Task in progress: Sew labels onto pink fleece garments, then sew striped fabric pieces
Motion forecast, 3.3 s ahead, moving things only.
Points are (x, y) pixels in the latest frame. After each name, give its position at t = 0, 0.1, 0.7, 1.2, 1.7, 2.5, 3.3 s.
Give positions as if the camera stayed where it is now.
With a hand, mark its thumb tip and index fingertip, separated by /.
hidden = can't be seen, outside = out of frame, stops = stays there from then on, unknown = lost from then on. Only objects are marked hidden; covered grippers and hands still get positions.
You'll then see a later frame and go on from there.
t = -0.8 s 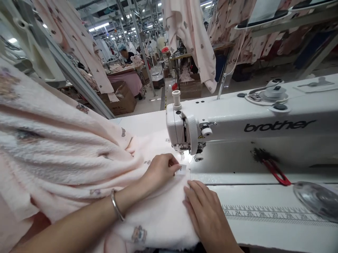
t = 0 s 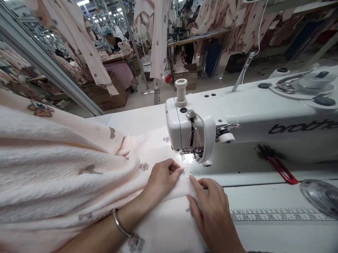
pink fleece garment: (98, 179) (98, 179) (98, 177) (94, 179) (96, 178) (98, 173) (98, 171)
small white label: (185, 172) (185, 172) (185, 172) (183, 172) (185, 172) (184, 166) (182, 159)
left hand: (181, 169)/(180, 172) (181, 169)/(180, 172) (181, 169)/(181, 172) (176, 183)/(181, 171) (180, 204)/(189, 181) (179, 196)/(185, 174) (175, 188)/(181, 166)
right hand: (191, 196)/(191, 177) (192, 196)/(191, 177) (192, 195)/(190, 177) (193, 195)/(190, 178) (193, 196)/(190, 179) (189, 186)/(187, 170) (187, 178)/(184, 164)

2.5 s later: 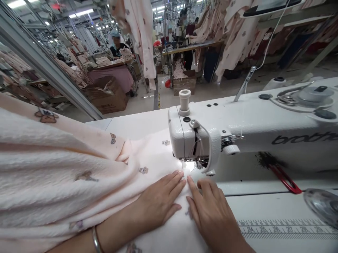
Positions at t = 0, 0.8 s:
small white label: (186, 173) (184, 166)
left hand: (181, 206)/(187, 181) (177, 196)/(183, 173)
right hand: (191, 195)/(189, 177) (189, 186)/(186, 171)

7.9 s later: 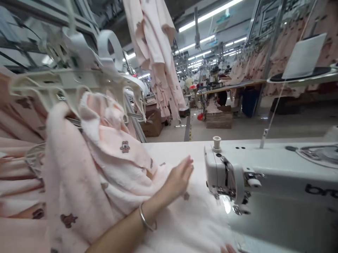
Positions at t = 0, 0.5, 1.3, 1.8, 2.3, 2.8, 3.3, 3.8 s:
pink fleece garment: (129, 193) (129, 193) (129, 193) (129, 193) (139, 198) (146, 196) stops
small white label: hidden (142, 119) (211, 251) (216, 251) (221, 219) stops
left hand: (189, 163)/(188, 155) (141, 121)/(146, 120) (208, 247)/outside (214, 247)/(207, 248) (218, 212)/(216, 217) (217, 211)/(216, 216) (216, 211)/(216, 216) (216, 213)/(216, 213)

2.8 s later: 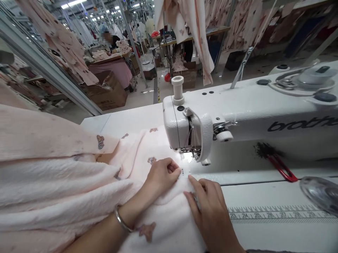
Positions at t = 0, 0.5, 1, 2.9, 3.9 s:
pink fleece garment: (98, 186) (100, 186) (98, 187) (97, 179) (100, 177)
small white label: (183, 172) (183, 173) (184, 173) (183, 160) (183, 158)
left hand: (180, 169)/(179, 173) (180, 170)/(180, 174) (179, 171)/(180, 171) (175, 187)/(181, 168) (173, 182)/(180, 166)

